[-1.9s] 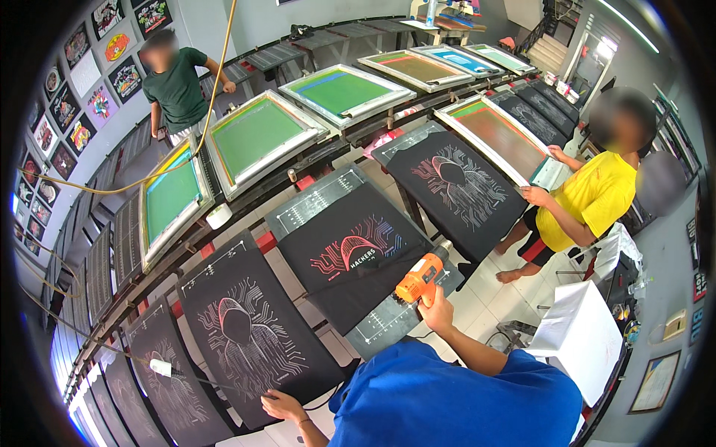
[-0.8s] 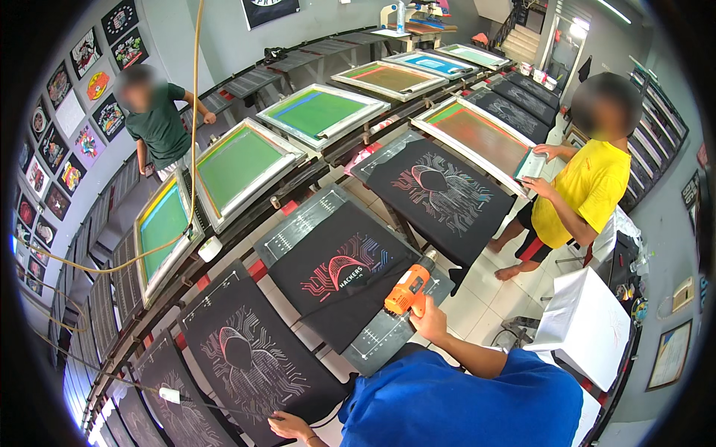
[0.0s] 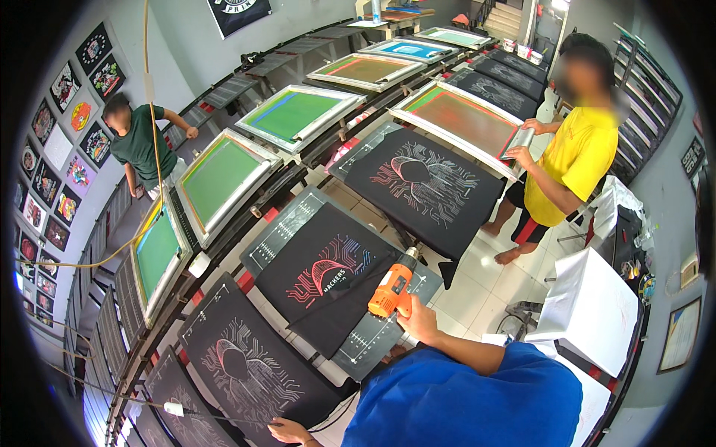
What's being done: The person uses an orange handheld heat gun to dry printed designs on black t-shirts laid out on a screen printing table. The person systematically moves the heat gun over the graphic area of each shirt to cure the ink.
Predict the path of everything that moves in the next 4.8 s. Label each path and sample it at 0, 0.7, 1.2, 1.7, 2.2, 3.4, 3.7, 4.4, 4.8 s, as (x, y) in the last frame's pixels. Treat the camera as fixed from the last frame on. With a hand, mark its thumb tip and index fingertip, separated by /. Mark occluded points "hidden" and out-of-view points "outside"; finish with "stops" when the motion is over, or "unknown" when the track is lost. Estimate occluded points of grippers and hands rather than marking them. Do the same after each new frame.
orange heat gun: (392, 289) (393, 289) (392, 289) (393, 289) (392, 289) (390, 294) (395, 296) (462, 215) (443, 168)
black power cord with white plug: (226, 419) (226, 416) (226, 419) (226, 418) (225, 418) (229, 419) (231, 421) (275, 405) (315, 362)
left hand: (274, 420)/(277, 424) (273, 420)/(274, 424) (272, 420)/(272, 425) (272, 420)/(270, 424) (272, 419)/(271, 424) (275, 420)/(276, 425) (274, 421)/(275, 427) (337, 384)/(348, 388) (378, 341)/(393, 341)
right hand: (399, 315)/(410, 298) (399, 315)/(410, 298) (399, 315)/(409, 298) (399, 314)/(409, 298) (399, 314)/(409, 297) (400, 317)/(407, 294) (406, 318)/(409, 295) (487, 234)/(469, 219) (480, 186)/(460, 189)

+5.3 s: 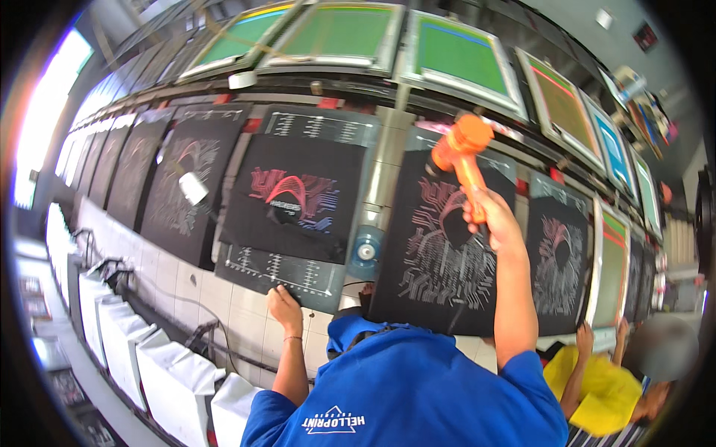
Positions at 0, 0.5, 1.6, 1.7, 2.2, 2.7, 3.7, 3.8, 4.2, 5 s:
orange heat gun: (462, 148) (453, 161) (447, 158) (446, 160) (459, 172) (467, 160) (468, 170) (462, 179) (483, 175) (493, 176)
black power cord with white plug: (233, 244) (252, 239) (242, 235) stops
left hand: (280, 287)/(282, 294) (283, 283)/(282, 288) (276, 274)/(274, 276) stops
right hand: (476, 187)/(464, 193) (468, 193)/(463, 201) (455, 198)/(452, 206) (455, 200)/(453, 209) (470, 210)/(468, 218) (471, 198)/(468, 206) (471, 211)/(469, 219) (473, 217)/(472, 226) (484, 215)/(481, 223) (493, 210)/(488, 217)

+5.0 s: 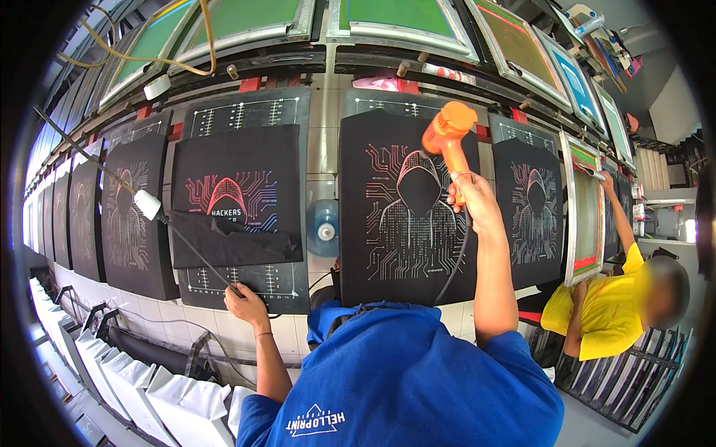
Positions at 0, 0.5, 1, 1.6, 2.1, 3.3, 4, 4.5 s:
orange heat gun: (450, 132) (444, 130) (449, 141) (428, 152) (397, 154) (412, 193) (391, 210) (433, 184)
right hand: (455, 172)/(451, 178) (448, 172)/(446, 179) (455, 183)/(453, 192) (440, 199)/(437, 206) (411, 205)/(410, 212) (438, 236)/(436, 240) (420, 251)/(421, 256) (441, 235)/(439, 241)

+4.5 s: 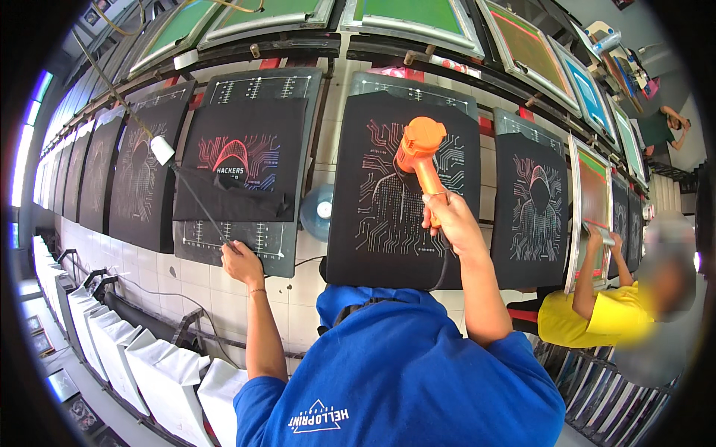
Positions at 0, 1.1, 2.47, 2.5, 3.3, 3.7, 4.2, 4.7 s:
orange heat gun: (421, 146) (386, 184) (402, 192) (405, 190) (417, 151) (413, 102) (385, 90) (469, 160)
right hand: (425, 197)/(425, 206) (415, 228)/(418, 234) (419, 244)/(418, 249) (417, 243)/(417, 247) (420, 203)/(420, 207) (416, 142)/(415, 152) (389, 131)/(390, 140) (477, 210)/(464, 211)

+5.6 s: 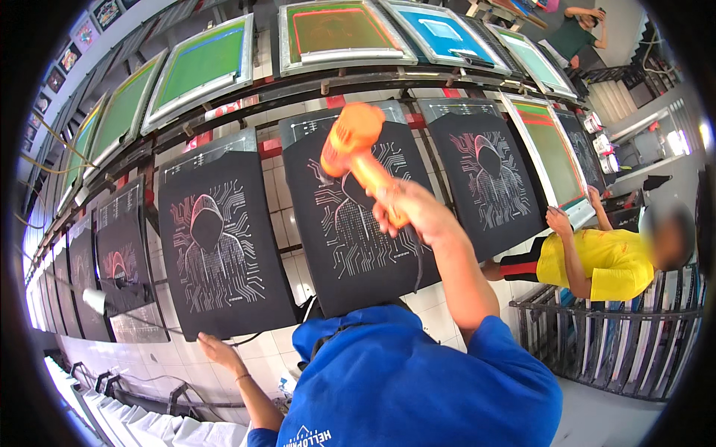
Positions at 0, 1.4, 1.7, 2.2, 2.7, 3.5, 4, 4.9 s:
orange heat gun: (354, 142) (313, 131) (319, 138) (329, 128) (330, 140) (347, 118) (372, 116) (352, 131)
black power cord with white plug: (151, 324) (183, 309) stops
left hand: (199, 331)/(212, 336) (229, 315)/(231, 321) stops
right hand: (379, 190)/(372, 196) (334, 164)/(340, 170) (344, 169)/(348, 175) (351, 157)/(356, 165) (356, 169)/(360, 175) (362, 150)/(366, 161) (383, 148)/(385, 157) (376, 159)/(379, 168)

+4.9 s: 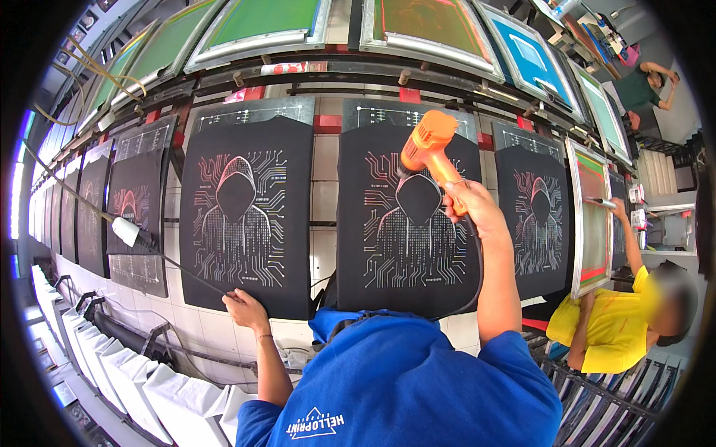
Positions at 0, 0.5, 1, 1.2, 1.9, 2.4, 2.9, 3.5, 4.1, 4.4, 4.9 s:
orange heat gun: (430, 143) (411, 161) (379, 170) (380, 177) (411, 193) (389, 203) (398, 205) (399, 228) (415, 248) (417, 223) (457, 195)
right hand: (446, 183)/(445, 192) (433, 204)/(432, 211) (403, 216)/(404, 222) (404, 227)/(407, 232) (431, 242)/(431, 247) (412, 254)/(411, 257) (416, 258)/(415, 260) (409, 286)/(409, 286) (415, 304)/(415, 301) (415, 283)/(414, 283) (444, 243)/(441, 239)

